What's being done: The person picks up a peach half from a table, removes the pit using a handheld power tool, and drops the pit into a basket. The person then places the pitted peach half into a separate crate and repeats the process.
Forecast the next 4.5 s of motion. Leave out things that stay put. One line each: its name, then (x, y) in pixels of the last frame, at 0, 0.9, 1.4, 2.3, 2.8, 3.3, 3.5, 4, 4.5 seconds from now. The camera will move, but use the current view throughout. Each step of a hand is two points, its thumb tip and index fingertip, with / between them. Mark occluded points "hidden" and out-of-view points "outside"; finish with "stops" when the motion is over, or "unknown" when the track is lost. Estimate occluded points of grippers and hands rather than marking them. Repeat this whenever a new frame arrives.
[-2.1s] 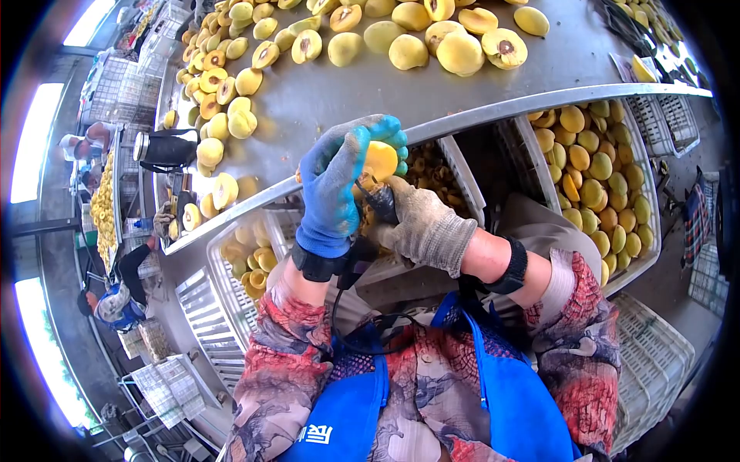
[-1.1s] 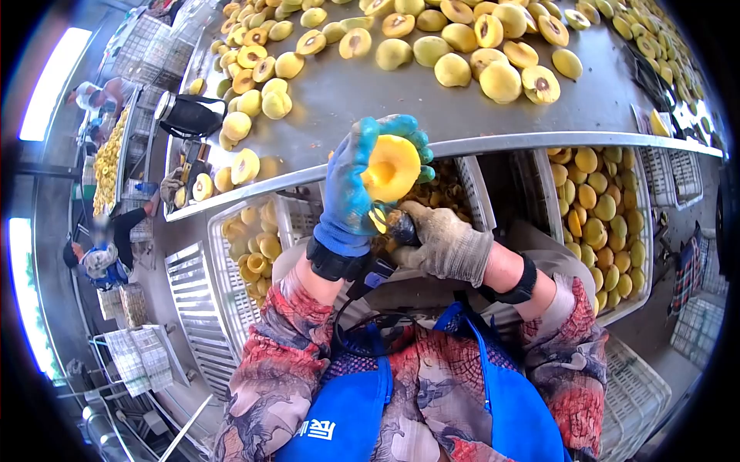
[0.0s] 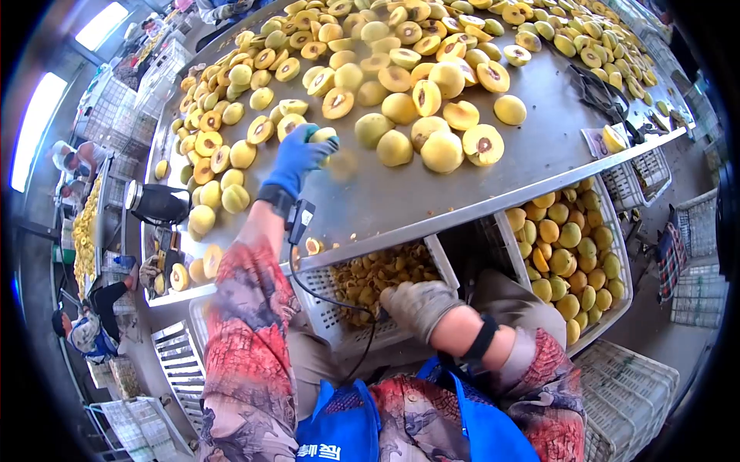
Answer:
black-handled pitting tool: (383, 312) (366, 273) (368, 289) (355, 302) (368, 308) (365, 316) (369, 325) (366, 336) (363, 323)
yellow peach half: (324, 141) (340, 269) (354, 284) (373, 290) (366, 293) (365, 296) (369, 305) (366, 315) (334, 287)
left hand: (331, 142)/(328, 131) (300, 248)/(334, 225) (319, 271)/(339, 239) (338, 274)/(365, 248) (358, 265)/(377, 261) (370, 273)/(379, 264) (376, 284)/(386, 277) (366, 294)/(383, 285) (306, 252)/(346, 245)
right hand: (397, 304)/(397, 302) (361, 286)/(373, 267) (365, 305)/(372, 285) (350, 317)/(348, 282) (357, 340)/(360, 304) (353, 351)/(355, 329) (360, 360)/(363, 351) (363, 368)/(369, 363) (353, 336)/(357, 311)

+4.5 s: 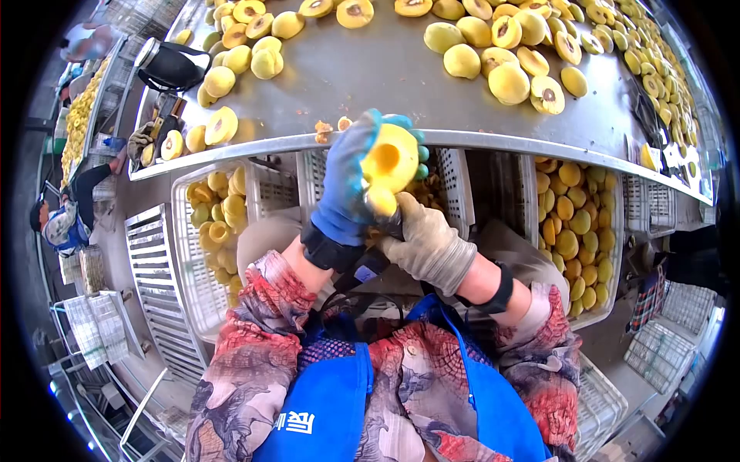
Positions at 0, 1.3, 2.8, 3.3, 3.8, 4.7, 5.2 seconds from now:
black-handled pitting tool: (391, 222) (413, 235) (412, 199) (403, 215) (397, 212) (394, 200) (381, 211)
yellow peach half: (461, 61) (403, 59) (428, 167) (428, 187) (416, 165) (287, 163) (268, 169)
left hand: (364, 112)/(408, 122) (411, 38)/(420, 38) (429, 128)/(453, 134) (451, 167)/(454, 172) (407, 127)/(436, 121) (262, 124)/(290, 110) (264, 152)/(273, 127)
right hand: (375, 234)/(388, 205) (430, 234)/(427, 233) (398, 222)/(412, 189) (386, 244)/(398, 204) (384, 242)/(396, 218) (372, 224)/(386, 195) (391, 224)/(393, 206)

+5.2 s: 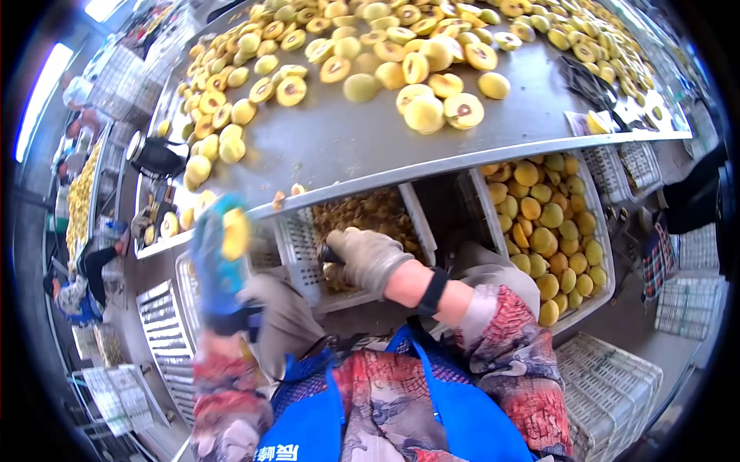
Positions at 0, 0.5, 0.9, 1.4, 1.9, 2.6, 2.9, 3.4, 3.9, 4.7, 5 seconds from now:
black-handled pitting tool: (328, 253) (354, 260) (354, 249) (354, 233) (354, 213) (351, 233) (358, 225) (352, 246) (348, 257) (335, 273) (335, 273)
yellow peach half: (424, 114) (424, 114) (414, 138) (304, 156) (325, 196) (334, 221) (337, 206) (336, 220) (335, 230) (329, 249) (318, 225)
left hand: (226, 221)/(230, 203) (409, 139)/(418, 94) (412, 149)/(425, 117) (301, 147)/(305, 130) (291, 165)/(331, 157) (307, 189)/(347, 183) (308, 171)/(348, 166) (318, 187)/(352, 187) (340, 193)/(365, 209) (348, 217)/(359, 242) (295, 177)/(344, 196)
right hand: (338, 262)/(339, 247) (367, 272)/(365, 268) (368, 271)/(370, 268) (384, 235)/(383, 233) (348, 228)/(359, 204) (348, 248)/(357, 229) (339, 247)/(356, 218) (335, 268)/(348, 241) (331, 287)/(343, 259) (325, 303)/(332, 301) (324, 300)/(328, 293)

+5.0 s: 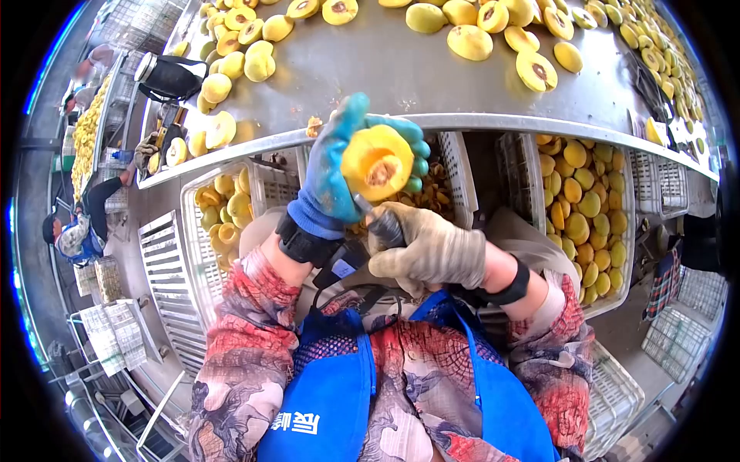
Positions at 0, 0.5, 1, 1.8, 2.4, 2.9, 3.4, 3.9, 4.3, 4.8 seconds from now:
black-handled pitting tool: (386, 228) (381, 198) (387, 221) (428, 228) (537, 142) (490, 145) (494, 121) (497, 98) (461, 136) (486, 95)
yellow peach half: (377, 163) (346, 175) hidden hidden hidden hidden hidden hidden hidden hidden
peach half with dark pit: (536, 72) (536, 72) (536, 72) (366, 100) (361, 101) stops
peach half with reddish pit: hidden hidden hidden hidden hidden (453, 15) (416, 44) stops
yellow peach half: hidden hidden hidden hidden hidden hidden outside outside (444, 21) (412, 5)
small peach half with pit: hidden hidden hidden hidden hidden (411, 51) (361, 65) stops
left hand: (355, 97)/(414, 132) (325, 127)/(354, 134) (430, 95)/(435, 39) (377, 95)/(385, 62) (573, 38)/(575, 13) (452, 26)/(457, 1) outside outside (437, 28)/(450, 14) (408, 33)/outside
right hand: (370, 260)/(372, 251) (380, 211)/(389, 191) (402, 236)/(399, 230) (448, 236)/(445, 229) (551, 150)/(558, 151) (508, 149)/(506, 137) (501, 131)/(500, 122) (516, 102)/(515, 99) (469, 150)/(479, 129) (455, 97)/(468, 82)

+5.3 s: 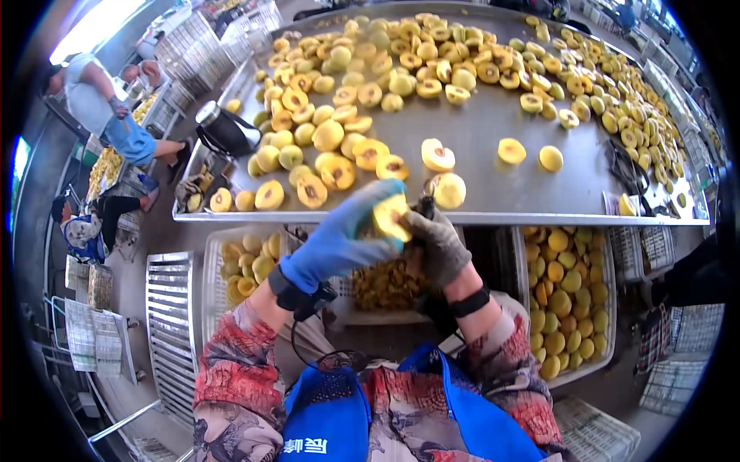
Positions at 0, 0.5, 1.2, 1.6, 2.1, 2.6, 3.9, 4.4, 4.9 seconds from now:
black-handled pitting tool: (424, 209) (382, 219) (349, 234) (341, 246) (350, 255) (354, 254) (386, 279) (390, 278) (384, 280)
yellow peach half: (391, 217) (340, 213) (338, 215) (336, 221) (346, 228) (355, 232) (223, 290) (234, 284) hidden
left hand: (393, 242)/(397, 193) (309, 186)/(346, 181) (313, 193)/(341, 187) (310, 198)/(338, 192) (337, 201)/(355, 208) (353, 210)/(367, 218) (220, 286)/(217, 280) (244, 280)/(239, 276) (231, 306)/(229, 304)
right hand: (407, 214)/(400, 208) (363, 227)/(382, 208) (346, 241)/(357, 234) (333, 256)/(347, 238) (340, 269)/(351, 245) (343, 275)/(347, 273) (396, 283)/(394, 270) stops

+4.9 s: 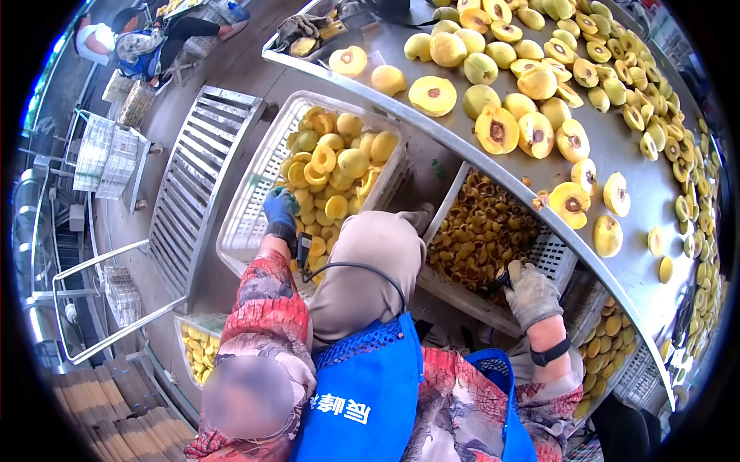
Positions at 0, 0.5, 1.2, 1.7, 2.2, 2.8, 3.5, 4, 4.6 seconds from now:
black-handled pitting tool: (502, 278) (500, 274) (554, 243) (554, 235) (549, 234) (545, 240) (535, 242) (529, 265) (559, 277)
yellow peach half: (496, 129) (496, 129) (542, 158) (553, 202) (567, 215) (570, 227) (565, 229) (567, 246) (577, 246)
left hand: (285, 189)/(284, 185) (477, 96)/(483, 60) (552, 161)/(556, 118) (565, 159)/(580, 176) (582, 195)/(588, 183) (592, 211)/(598, 193) (588, 210)/(592, 195) (593, 239)/(593, 230) (609, 233)/(609, 226)
right hand: (507, 291)/(517, 273) (513, 276)/(510, 270) (530, 250)/(557, 227) (537, 240)/(561, 223) (541, 240)/(554, 232) (535, 242)/(552, 228) (520, 250)/(539, 229) (514, 283)/(521, 252) (540, 300)/(536, 291)

